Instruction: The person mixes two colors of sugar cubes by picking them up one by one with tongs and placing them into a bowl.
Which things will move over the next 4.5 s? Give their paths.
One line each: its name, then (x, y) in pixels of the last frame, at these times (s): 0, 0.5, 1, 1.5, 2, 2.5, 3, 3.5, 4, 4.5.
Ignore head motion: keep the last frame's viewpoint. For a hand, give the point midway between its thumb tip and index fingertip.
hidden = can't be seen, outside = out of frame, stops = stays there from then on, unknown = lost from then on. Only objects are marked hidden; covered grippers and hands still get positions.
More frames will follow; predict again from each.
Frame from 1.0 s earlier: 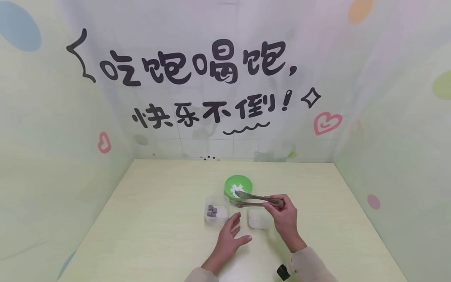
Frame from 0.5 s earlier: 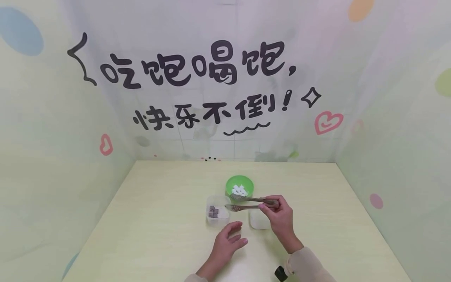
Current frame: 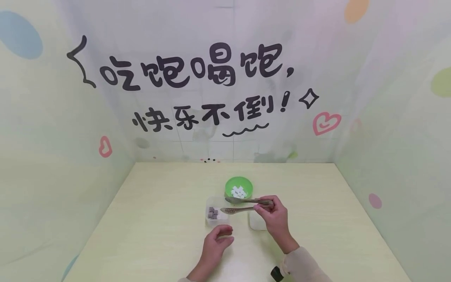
metal tongs: (249, 205) (244, 204) (239, 205) (235, 208) (232, 209) stops
left hand: (226, 232) (207, 226) (200, 221) (199, 216) (202, 210) (205, 208) (207, 207) stops
right hand: (251, 203) (248, 202) (242, 201) (239, 203) (233, 206) (230, 206) (227, 208) stops

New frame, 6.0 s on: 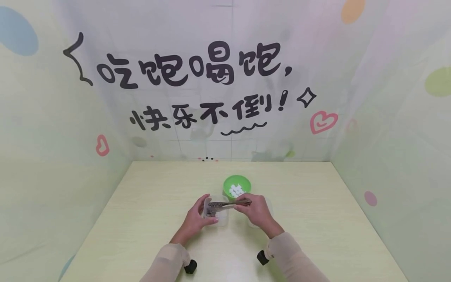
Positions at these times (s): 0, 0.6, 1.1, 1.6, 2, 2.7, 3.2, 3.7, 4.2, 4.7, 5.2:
metal tongs: (230, 204) (236, 200) (242, 198) (249, 196) (254, 195) (255, 194) (249, 196) (236, 205) (229, 209) stops
brown sugar cube: (211, 206) (213, 200) (218, 197) (225, 194) (232, 190) hidden hidden hidden hidden hidden hidden
right hand: (228, 205) (236, 201) (243, 200) (251, 198) (254, 197) (255, 196) (248, 199) (236, 206) (228, 209) (225, 210) (224, 211)

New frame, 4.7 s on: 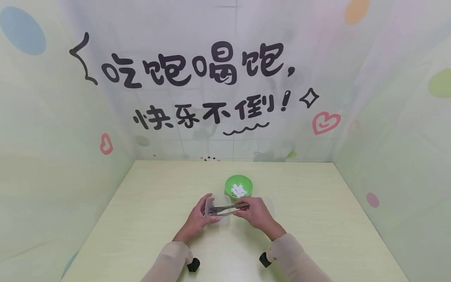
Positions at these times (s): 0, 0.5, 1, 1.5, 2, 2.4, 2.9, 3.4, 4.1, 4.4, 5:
metal tongs: (230, 208) (229, 209) (230, 209) (234, 204) (237, 200) (242, 197) (246, 194) (250, 194) (254, 194) (253, 194) (247, 197)
brown sugar cube: hidden hidden (211, 210) (213, 205) (216, 199) (220, 194) (224, 191) (229, 190) (234, 191) hidden hidden
right hand: (227, 209) (226, 211) (228, 210) (234, 205) (237, 201) (241, 199) (245, 197) (249, 196) (252, 197) (252, 197) (246, 200)

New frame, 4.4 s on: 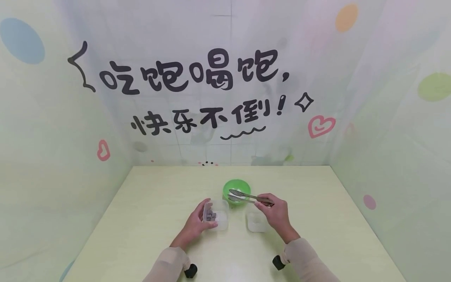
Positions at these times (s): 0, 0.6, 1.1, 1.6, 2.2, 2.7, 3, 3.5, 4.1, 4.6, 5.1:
metal tongs: (251, 197) (245, 200) (238, 207) (232, 209) (230, 210) (228, 210) (228, 209) (229, 209) (233, 204) (236, 201) (242, 198)
brown sugar cube: hidden hidden hidden hidden hidden hidden hidden (211, 208) (213, 203) (214, 200) (220, 196)
right hand: (250, 200) (244, 203) (237, 209) (231, 210) (228, 210) (226, 210) (225, 209) (226, 209) (231, 206) (234, 203) (240, 200)

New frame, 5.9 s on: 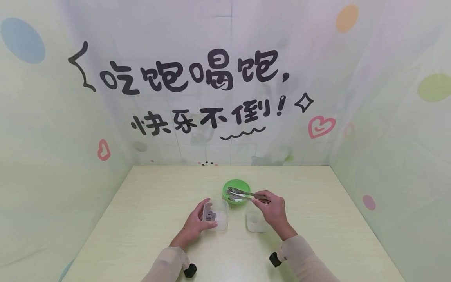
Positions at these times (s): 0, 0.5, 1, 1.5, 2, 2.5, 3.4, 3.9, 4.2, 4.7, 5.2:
metal tongs: (249, 195) (250, 195) (243, 199) (235, 205) (229, 211) (227, 213) (226, 213) (227, 212) (230, 209) (234, 206) (240, 201)
brown sugar cube: hidden hidden hidden hidden hidden hidden hidden (210, 213) (211, 210) (213, 206) (217, 199)
right hand: (247, 197) (248, 197) (242, 201) (233, 208) (227, 212) (226, 214) (224, 213) (225, 212) (228, 210) (233, 208) (239, 204)

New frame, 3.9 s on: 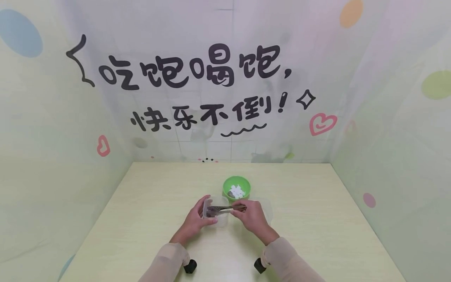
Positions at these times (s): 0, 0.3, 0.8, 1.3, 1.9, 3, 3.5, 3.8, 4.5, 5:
metal tongs: (227, 209) (230, 207) (235, 204) (240, 198) (248, 196) (252, 196) (241, 201) (234, 204) (227, 208) (226, 208)
brown sugar cube: (210, 210) (211, 207) (213, 203) (218, 197) (226, 193) (231, 195) hidden hidden hidden hidden
right hand: (225, 209) (228, 208) (233, 205) (240, 202) (247, 199) (250, 199) (241, 203) (235, 205) (225, 208) (224, 208)

